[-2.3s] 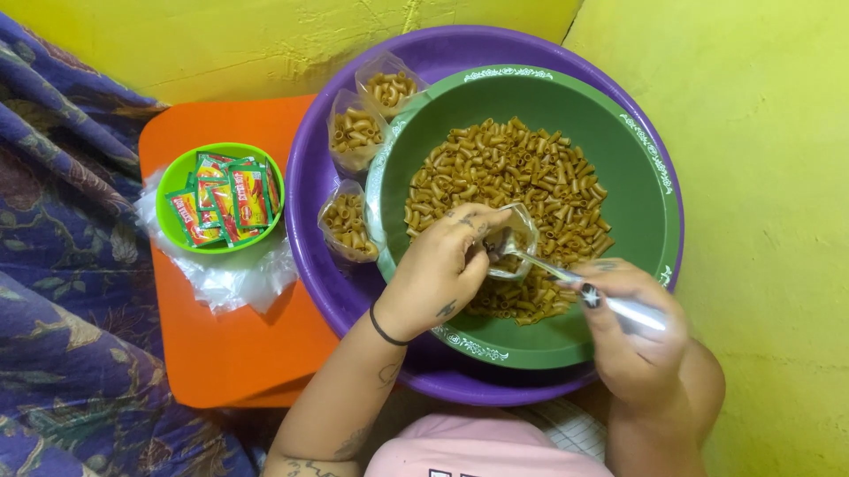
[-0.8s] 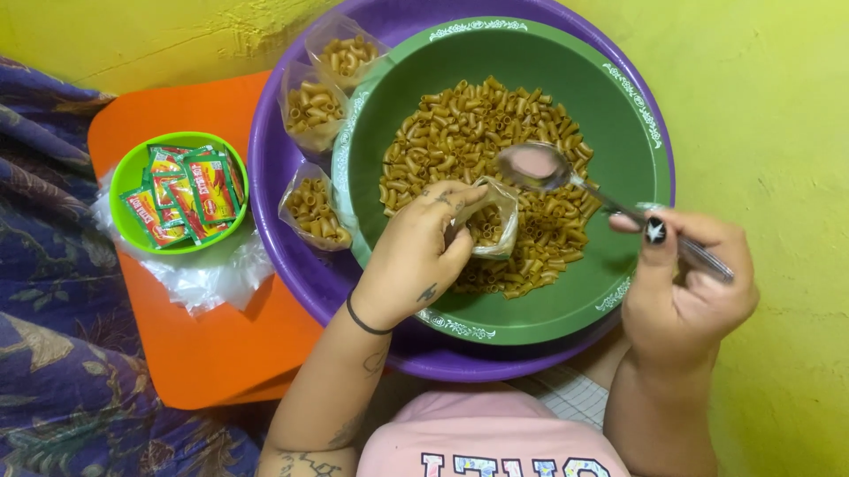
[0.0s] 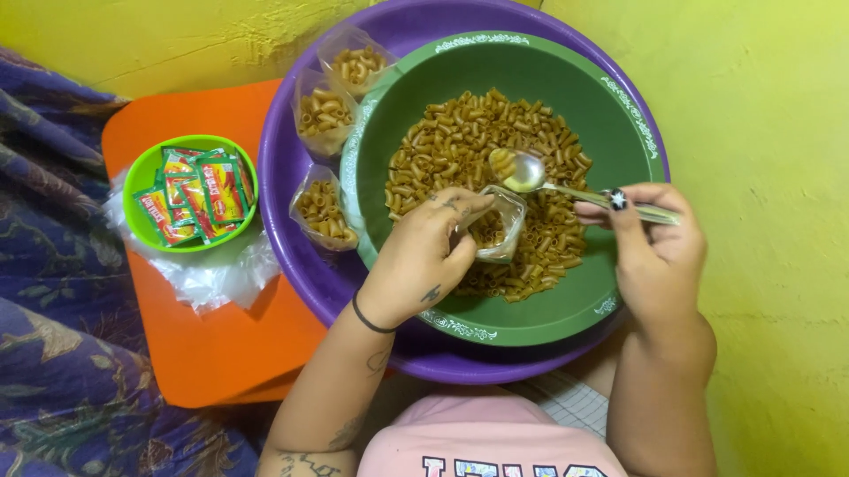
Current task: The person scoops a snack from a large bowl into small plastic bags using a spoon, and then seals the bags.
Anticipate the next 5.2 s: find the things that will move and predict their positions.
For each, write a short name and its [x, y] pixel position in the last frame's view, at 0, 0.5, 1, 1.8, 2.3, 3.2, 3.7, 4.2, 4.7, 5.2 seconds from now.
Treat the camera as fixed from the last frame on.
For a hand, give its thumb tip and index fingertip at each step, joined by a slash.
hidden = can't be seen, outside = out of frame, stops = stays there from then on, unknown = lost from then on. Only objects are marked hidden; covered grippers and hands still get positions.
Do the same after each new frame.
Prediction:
metal spoon: [581, 195] [589, 229] [540, 269] [559, 262] [578, 266] [553, 250] [628, 227] [624, 233] [658, 213] [548, 253]
right hand: [615, 201]/[614, 200] [635, 268]/[632, 249] [557, 301]/[553, 282] [580, 283]/[576, 275] [610, 293]/[597, 279] [563, 259]/[558, 256] [648, 237]/[644, 235] [656, 218]/[646, 229] [719, 192]/[710, 202] [561, 270]/[554, 256]

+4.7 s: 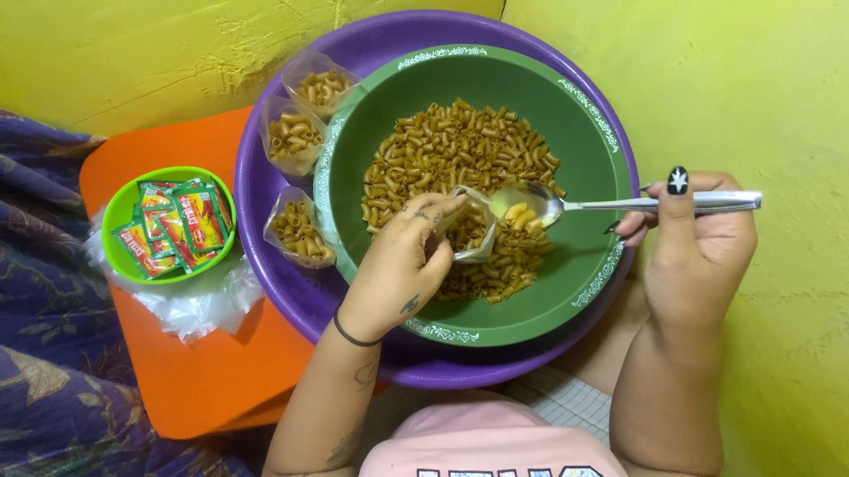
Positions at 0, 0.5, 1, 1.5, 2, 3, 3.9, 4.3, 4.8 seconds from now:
metal spoon: [617, 204] [514, 252] [508, 255] [562, 244] [631, 291] stops
left hand: [443, 241]/[464, 205] [439, 242]/[465, 196] [433, 234]/[444, 222] [446, 235]/[441, 213] [477, 261]/[471, 245] [483, 248]/[430, 198] [422, 213]/[421, 194] [452, 236]/[440, 208] [442, 215]/[448, 226]
right hand: [672, 180]/[665, 190] [530, 267]/[523, 254] [529, 268]/[520, 260] [573, 253]/[575, 248] [485, 215]/[463, 181] [493, 209]/[482, 188] [507, 208]/[505, 192] [499, 209]/[497, 206] [511, 200]/[495, 201]

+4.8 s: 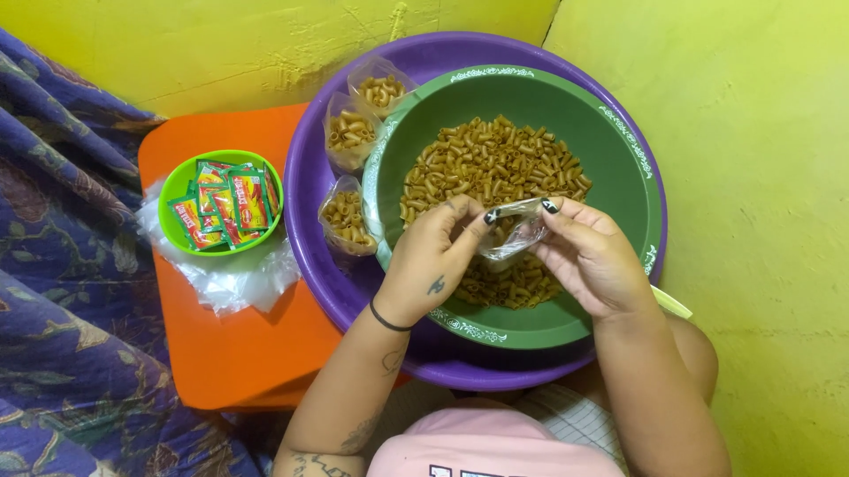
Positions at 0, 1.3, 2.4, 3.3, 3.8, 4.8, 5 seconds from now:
metal spoon: [669, 302] [669, 302] [669, 302] [669, 302] [624, 273] [608, 235] [644, 231]
small clear plastic bag: [512, 231] [510, 238] [514, 247] [518, 245] [525, 240] [523, 244] [520, 246]
left hand: [484, 218]/[488, 229] [481, 222]/[491, 222] [484, 239]/[508, 230] [485, 250]/[517, 224] [487, 252]/[516, 224] [491, 259]/[515, 225] [493, 259]/[516, 227]
right hand: [547, 213]/[532, 213] [534, 233]/[540, 211] [549, 239]/[543, 231] [548, 234]/[554, 235] [643, 318]/[650, 268] [658, 225]/[666, 227] [703, 219]/[715, 228]

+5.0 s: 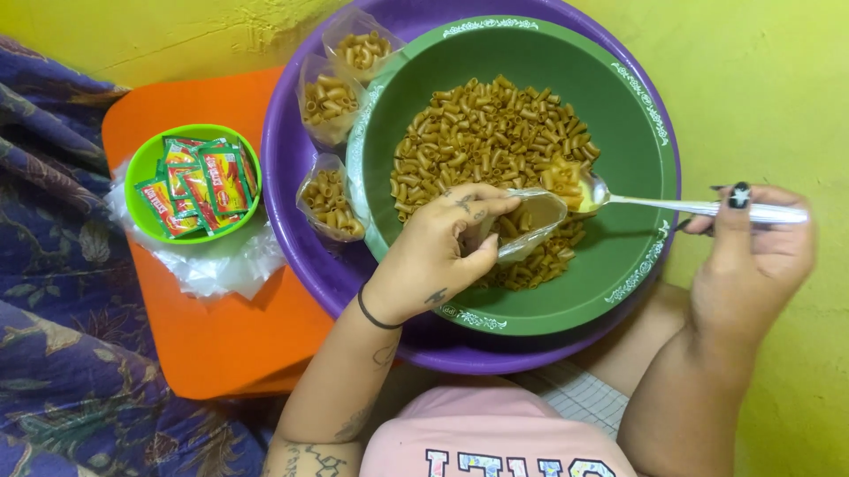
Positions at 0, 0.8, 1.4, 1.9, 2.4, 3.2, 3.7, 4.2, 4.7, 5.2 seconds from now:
metal spoon: [663, 204] [637, 242] [578, 262] [592, 251] [582, 251] [600, 230] [597, 243] [627, 246] [660, 239] [633, 231]
small clear plastic bag: [524, 224] [520, 216] [522, 216] [526, 218] [525, 219] [528, 204] [522, 212] [537, 211] [535, 217] [538, 221]
left hand: [495, 238]/[520, 203] [487, 229]/[511, 189] [481, 231]/[518, 196] [485, 236]/[522, 199] [491, 232]/[523, 193] [496, 250]/[507, 158] [494, 255]/[494, 206] [537, 246]/[490, 197] [494, 204]/[490, 215] [533, 259]/[524, 208]
right hand: [729, 189]/[742, 198] [697, 283]/[679, 266] [595, 282]/[589, 273] [614, 267]/[607, 263] [595, 266]/[586, 260] [628, 241]/[624, 237] [621, 265]/[615, 257] [661, 267]/[655, 261] [730, 281]/[710, 267] [662, 221]/[656, 224]

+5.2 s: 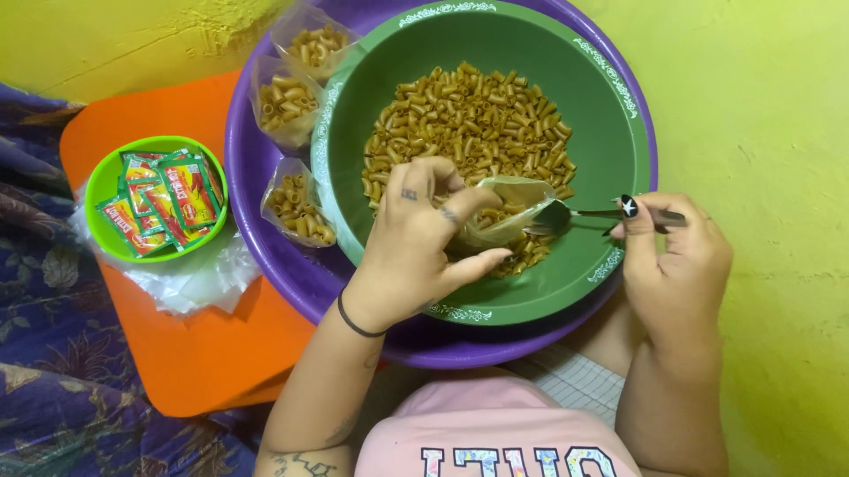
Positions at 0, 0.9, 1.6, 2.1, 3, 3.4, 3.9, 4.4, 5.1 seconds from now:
metal spoon: [604, 213] [689, 190] [593, 229] [577, 221] [589, 226] [581, 158] [554, 177] [568, 185] [582, 176]
small clear plastic bag: [505, 212] [503, 206] [487, 214] [489, 211] [495, 210] [499, 208] [495, 207] [493, 208] [505, 207]
left hand: [504, 251]/[489, 200] [466, 213]/[450, 183] [448, 207]/[458, 185] [452, 214]/[463, 195] [452, 212]/[462, 192] [456, 212]/[463, 191] [462, 219]/[465, 177] [487, 230]/[468, 190] [477, 230]/[492, 209]
right hand: [632, 202]/[626, 205] [776, 153]/[765, 174] [622, 252]/[617, 249] [599, 241]/[598, 240] [624, 243]/[607, 242] [626, 176]/[601, 164] [532, 173]/[534, 171] [537, 195]/[555, 185] [550, 199]/[572, 183]

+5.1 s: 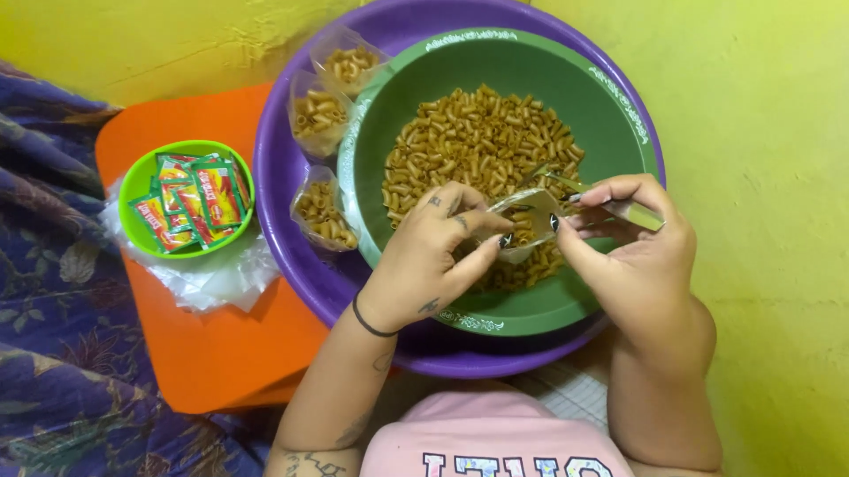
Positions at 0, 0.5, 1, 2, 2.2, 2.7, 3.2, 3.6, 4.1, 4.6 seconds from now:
metal spoon: [597, 197] [620, 206] [617, 218] [576, 250] [585, 258] [577, 256] [576, 247] [579, 251] [610, 248] [608, 242]
left hand: [495, 243]/[510, 224] [478, 221]/[481, 199] [485, 225]/[476, 243] [480, 223]/[472, 241] [479, 225]/[471, 244] [483, 226]/[476, 242] [485, 228]/[482, 240] [493, 225]/[477, 196] [479, 226]/[491, 214] [511, 267]/[505, 254]
right hand: [565, 218]/[587, 203] [647, 208]/[639, 204] [657, 199]/[638, 206] [598, 276]/[581, 260] [609, 276]/[591, 269] [595, 266]/[577, 262] [593, 260]/[578, 254] [603, 258]/[584, 258] [660, 274]/[634, 269] [635, 234]/[628, 249]

